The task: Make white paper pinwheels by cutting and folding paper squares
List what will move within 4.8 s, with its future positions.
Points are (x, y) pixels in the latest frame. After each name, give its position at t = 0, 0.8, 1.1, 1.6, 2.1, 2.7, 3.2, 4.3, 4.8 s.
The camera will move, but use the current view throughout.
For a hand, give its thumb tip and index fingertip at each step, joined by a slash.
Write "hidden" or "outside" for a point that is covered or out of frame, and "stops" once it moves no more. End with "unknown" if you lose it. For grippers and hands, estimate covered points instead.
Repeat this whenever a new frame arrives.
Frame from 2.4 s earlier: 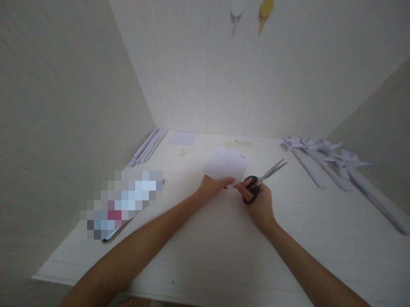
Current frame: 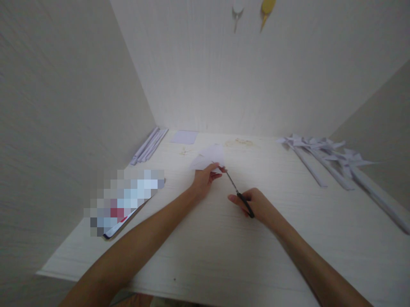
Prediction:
white paper square: (209, 159) (230, 164) (234, 169) (235, 171) (231, 161) (225, 164) (227, 166) (204, 157) (204, 157)
black-handled scissors: (238, 193) (257, 178) (256, 179) (277, 174) (257, 179) (261, 179) (260, 178) (231, 192) (231, 191)
left hand: (220, 164)/(220, 164) (238, 181)/(236, 181) (224, 166)/(224, 166) (235, 181)/(234, 181) (237, 174)/(235, 177) (236, 176)/(230, 181) (238, 178)/(238, 183) (217, 160)/(219, 165) (217, 161)/(219, 165)
right hand: (228, 196)/(246, 213) (238, 185)/(242, 190) (236, 187)/(242, 188) (254, 176)/(259, 175) (234, 185)/(236, 187) (236, 187)/(240, 184) (237, 181)/(238, 188) (226, 198)/(236, 213) (226, 197)/(235, 213)

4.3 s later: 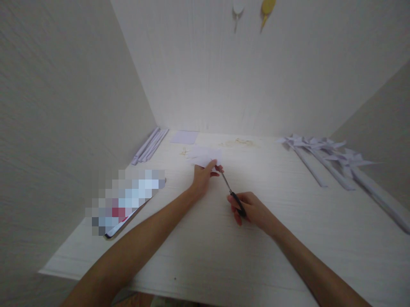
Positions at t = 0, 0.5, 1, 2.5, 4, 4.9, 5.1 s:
white paper square: (204, 157) (204, 157) (205, 157) (231, 163) (226, 162) stops
black-handled scissors: (231, 192) (231, 191) (231, 191) (260, 176) (262, 178) (261, 178) (258, 178)
left hand: (217, 160)/(219, 165) (217, 161)/(219, 165) (218, 161)/(220, 165) (232, 173)/(227, 173) stops
right hand: (226, 197)/(236, 213) (226, 197)/(235, 213) (226, 197)/(235, 212) (239, 185)/(246, 184) (238, 183)/(245, 185) (237, 184)/(244, 185) (234, 188)/(244, 186)

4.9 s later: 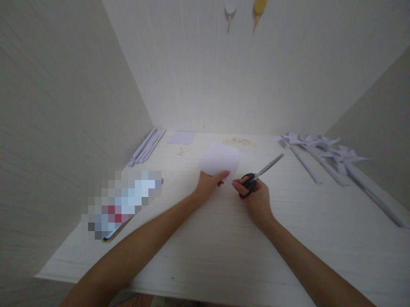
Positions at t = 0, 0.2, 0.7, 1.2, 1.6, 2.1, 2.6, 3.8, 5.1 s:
white paper square: (220, 160) (221, 161) (224, 161) (226, 162) (219, 160) (201, 157) (201, 157) (202, 157) (207, 156)
black-handled scissors: (256, 176) (254, 176) (257, 177) (257, 176) (255, 175) (228, 189) (229, 190) (228, 190) (247, 159)
left hand: (230, 171)/(224, 173) (230, 172)/(225, 174) (233, 175)/(228, 177) (234, 176)/(227, 180) (229, 172)/(226, 177) (211, 160)/(213, 163) (213, 161)/(213, 164) (213, 161)/(214, 164) (219, 167)/(219, 171)
right hand: (234, 183)/(241, 183) (231, 186)/(240, 184) (232, 184)/(240, 183) (234, 183)/(242, 183) (234, 181)/(240, 183) (223, 195)/(231, 207) (222, 196)/(232, 207) (223, 196)/(232, 208) (250, 165)/(252, 168)

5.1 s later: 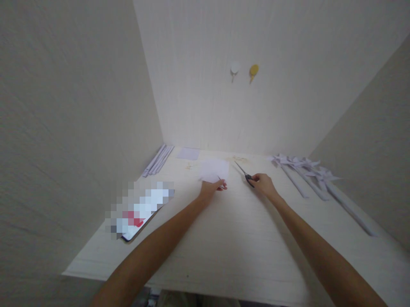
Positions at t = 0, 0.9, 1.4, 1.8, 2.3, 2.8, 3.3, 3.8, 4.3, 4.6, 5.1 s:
white paper square: (215, 171) (215, 171) (214, 168) (215, 169) (216, 171) (218, 172) (220, 171) (220, 172) (224, 170) (226, 167) (219, 167)
left hand: (225, 180)/(225, 184) (226, 180)/(227, 183) (223, 178)/(219, 178) (225, 178)/(221, 182) (225, 179)/(223, 178) (227, 181)/(226, 181) (226, 178)/(223, 177) (226, 179)/(223, 177) (217, 172)/(215, 173) (223, 178)/(222, 178) (226, 180)/(223, 178)
right hand: (249, 180)/(251, 182) (245, 180)/(245, 178) (228, 178)/(226, 185) (226, 184)/(226, 185) (227, 184)/(226, 184) (227, 182)/(229, 188) (223, 186)/(225, 189) (223, 187)/(225, 190) (228, 182)/(231, 186) (236, 176)/(238, 179) (226, 182)/(227, 187)

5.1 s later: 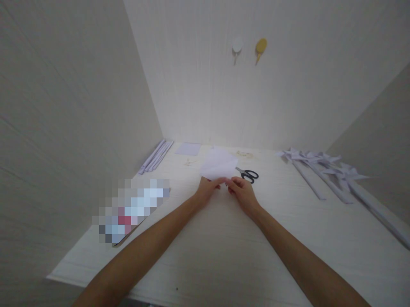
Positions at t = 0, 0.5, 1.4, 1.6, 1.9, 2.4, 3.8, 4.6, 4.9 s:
white paper square: (218, 164) (216, 167) (217, 167) (218, 166) (216, 166) (218, 167) (224, 170) (217, 168) (217, 168)
left hand: (226, 179)/(223, 177) (223, 176)/(220, 173) (225, 178)/(223, 174) (226, 178)/(223, 175) (225, 177)/(223, 175) (225, 178)/(224, 175) (230, 181)/(231, 177) (224, 175)/(222, 175) (223, 175)/(221, 175)
right hand: (226, 181)/(227, 187) (224, 186)/(224, 184) (224, 184)/(228, 189) (224, 183)/(228, 188) (223, 183)/(227, 188) (221, 185)/(226, 191) (241, 172)/(241, 178) (223, 185)/(227, 189) (222, 187)/(225, 189)

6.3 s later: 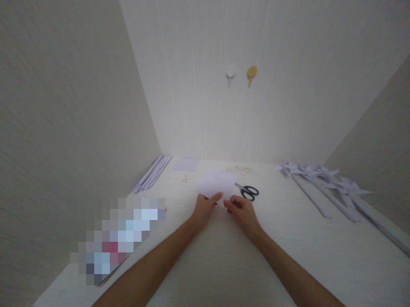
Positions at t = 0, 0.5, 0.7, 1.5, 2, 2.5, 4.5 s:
left hand: (222, 194)/(221, 194) (216, 189)/(217, 187) (218, 190)/(220, 189) (225, 197)/(224, 188) (220, 192)/(217, 184) (220, 192)/(219, 187) (213, 199)/(216, 179)
right hand: (224, 201)/(229, 209) (223, 203)/(226, 208) (231, 195)/(233, 201) (228, 198)/(231, 203) (222, 208)/(223, 211) (220, 210)/(223, 211) unknown

